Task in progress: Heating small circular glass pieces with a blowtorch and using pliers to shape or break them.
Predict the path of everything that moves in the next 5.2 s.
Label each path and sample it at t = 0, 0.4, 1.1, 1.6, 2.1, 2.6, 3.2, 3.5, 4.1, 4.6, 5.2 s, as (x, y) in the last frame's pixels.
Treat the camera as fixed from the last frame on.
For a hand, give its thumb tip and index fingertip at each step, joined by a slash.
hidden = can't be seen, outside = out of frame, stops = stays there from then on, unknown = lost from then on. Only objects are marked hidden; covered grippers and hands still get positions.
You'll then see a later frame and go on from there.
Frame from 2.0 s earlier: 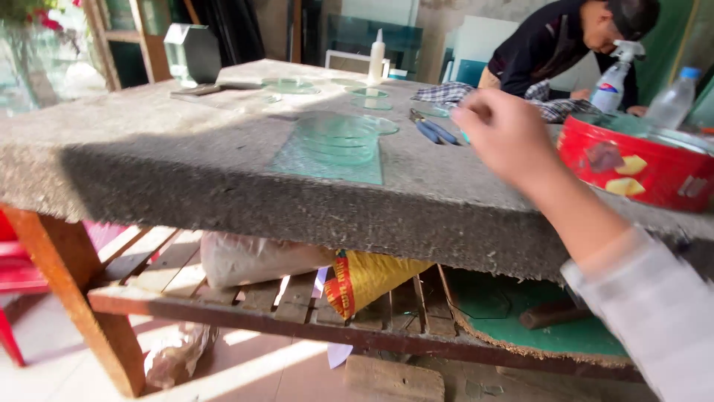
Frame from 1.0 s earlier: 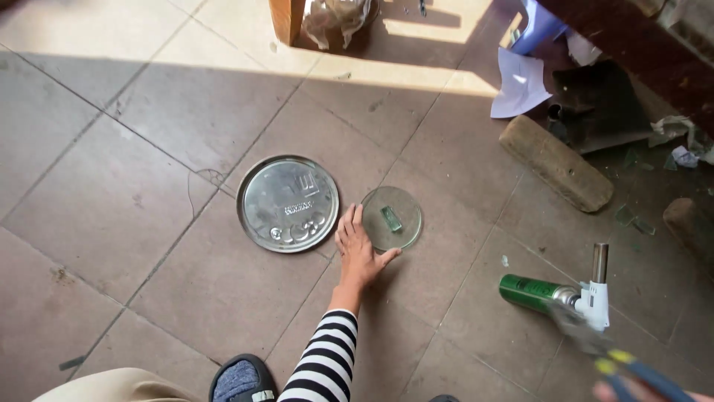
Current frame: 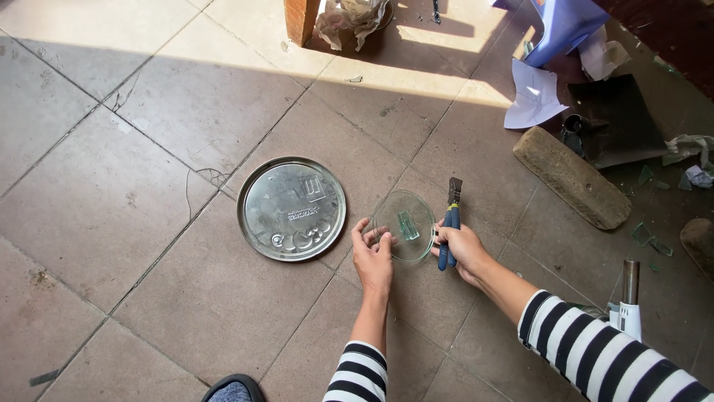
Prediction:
blue-handled pliers: (451, 219) (470, 222) (523, 217) hidden hidden hidden hidden hidden hidden hidden hidden
round glass disc with small glass handle: (404, 227) (413, 223) (433, 236) hidden hidden hidden hidden hidden hidden hidden hidden
left hand: (388, 237)/(370, 220) (389, 232)/(383, 215) unknown
right hand: (438, 239)/(438, 226) (453, 245)/(452, 228) (499, 256)/(486, 241) unknown

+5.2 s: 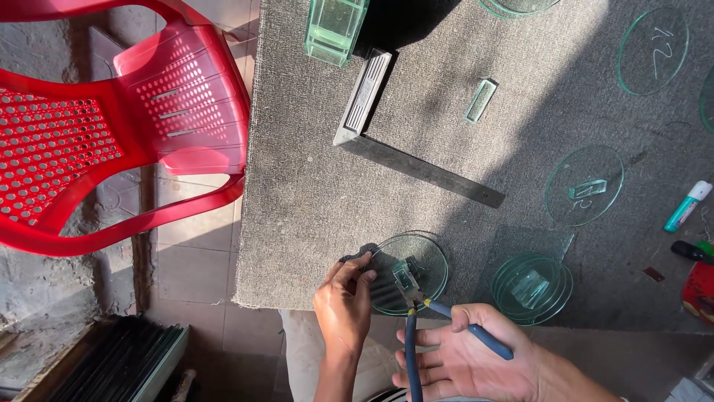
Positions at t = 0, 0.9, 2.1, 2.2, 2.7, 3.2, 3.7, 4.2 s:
blue-handled pliers: (431, 319) (428, 302) (448, 273) (448, 270) (438, 266) (430, 272) (441, 278) (453, 268)
left hand: (368, 274)/(372, 258) (369, 263)/(380, 244) (378, 257)/(380, 243) (395, 247)/(401, 229) (399, 246)/(411, 235) (392, 247)/(412, 234) (393, 243)/(415, 234) (410, 243)/(418, 228)
right hand: (451, 332)/(400, 340) (448, 330)/(404, 337) (456, 313)/(401, 336) (457, 314)/(402, 332) (453, 319)/(402, 330) (447, 326)/(403, 333) (452, 326)/(393, 330) (456, 312)/(407, 328)

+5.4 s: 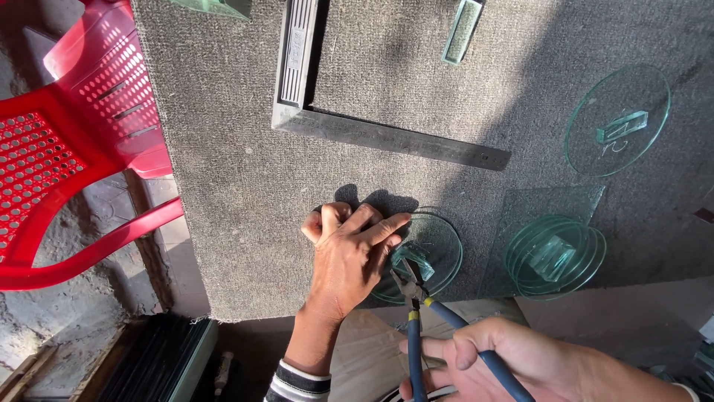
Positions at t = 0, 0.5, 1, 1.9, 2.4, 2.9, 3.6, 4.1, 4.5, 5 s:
blue-handled pliers: (435, 324) (680, 252) outside outside outside hidden hidden hidden hidden hidden
round glass disc with small glass handle: (413, 259) (404, 265) (421, 372) outside outside (421, 232) (411, 209) (441, 229) stops
blowtorch with green gas canister: hidden hidden hidden (511, 286) (511, 286) (511, 286) (502, 274) stops
left hand: (394, 238)/(408, 217) (370, 272)/(350, 256) (382, 385)/(360, 382) outside outside/(429, 373) (406, 233)/(400, 225) (395, 209)/(388, 210) (487, 246)/(472, 217) (486, 237)/(481, 223) (483, 236)/(478, 223)
right hand: (457, 368)/(392, 355) (628, 268)/(640, 264) unknown

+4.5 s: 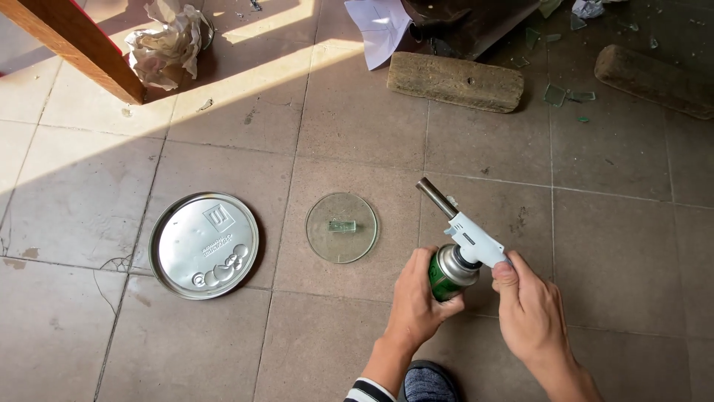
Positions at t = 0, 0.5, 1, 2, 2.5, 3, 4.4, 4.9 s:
blowtorch with green gas canister: (455, 264) (454, 272) (450, 266) (445, 281) (449, 287) (420, 307) (426, 314) (428, 315)
round metal tin lid: (204, 246) (204, 246) (204, 246) (204, 246) (204, 246) (211, 257) (345, 192) (341, 189)
left hand: (459, 296)/(443, 260) (452, 294)/(436, 261) (455, 296)/(437, 263) (462, 305)/(441, 272) (455, 326)/(435, 280) (144, 275)/(150, 268) (304, 193)/(315, 172) (302, 195)/(311, 171)
right hand: (502, 264)/(497, 279) (491, 260)/(492, 280) (481, 258)/(484, 251) (495, 262)/(502, 270) (470, 254)/(456, 244) (447, 268)/(440, 278) (400, 277)/(412, 285) (398, 272)/(410, 281)

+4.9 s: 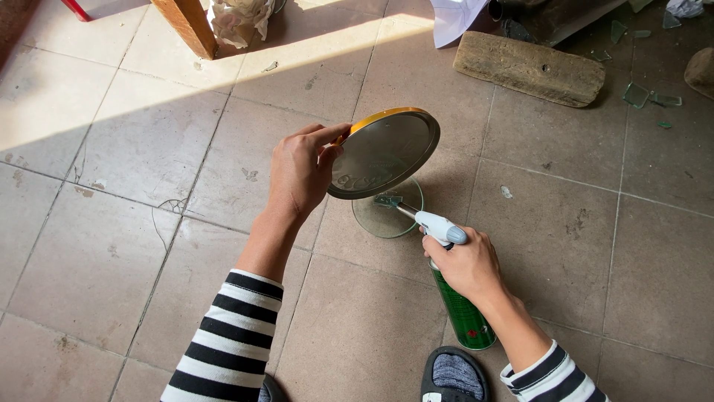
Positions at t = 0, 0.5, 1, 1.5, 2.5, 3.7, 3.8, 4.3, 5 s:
blowtorch with green gas canister: (448, 269) (467, 267) (458, 269) (463, 272) (471, 273) (471, 272) (474, 271) (507, 242) (479, 262)
round metal tin lid: (380, 153) (378, 150) (379, 148) (379, 147) (375, 144) (372, 142) (371, 142) (340, 134) (280, 177)
left hand: (341, 149)/(353, 127) (339, 149)/(349, 125) (336, 147)/(344, 122) (332, 146)/(340, 119) (329, 142)/(338, 116) (325, 141)/(334, 114) (323, 140)/(332, 114) (285, 136)/(288, 119) (234, 211)/(218, 209)
right hand: (424, 242)/(435, 254) (442, 239)/(435, 253) (433, 234)/(433, 250) (440, 236)/(437, 253) (447, 238)/(445, 256) (448, 240)/(444, 256) (451, 241)/(445, 255) (517, 216)/(513, 197) (476, 292)/(538, 249)

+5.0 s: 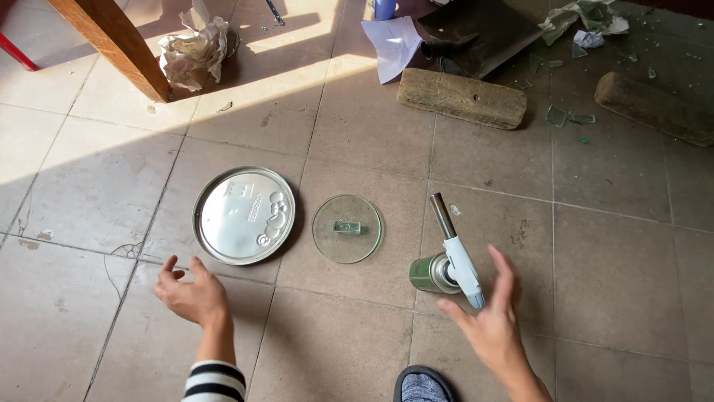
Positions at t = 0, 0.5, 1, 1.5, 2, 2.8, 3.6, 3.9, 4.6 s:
round metal tin lid: (244, 216) (244, 216) (244, 216) (244, 216) (244, 216) (244, 216) (244, 216) (249, 221) (258, 176)
left hand: (201, 257)/(185, 257) (459, 304)/(431, 260) (444, 299)/(434, 262) (442, 299)/(434, 263) (444, 298)/(434, 262) (447, 298)/(435, 261) (301, 287)/(286, 280) (210, 250)/(189, 252) (202, 185)/(200, 161)
right hand: (446, 303)/(495, 254) (508, 298)/(481, 313) (495, 298)/(482, 321) (496, 293)/(487, 327) (496, 294)/(485, 324) (498, 300)/(483, 320) (486, 318)/(495, 288) (470, 323)/(496, 268) (437, 276)/(441, 258)

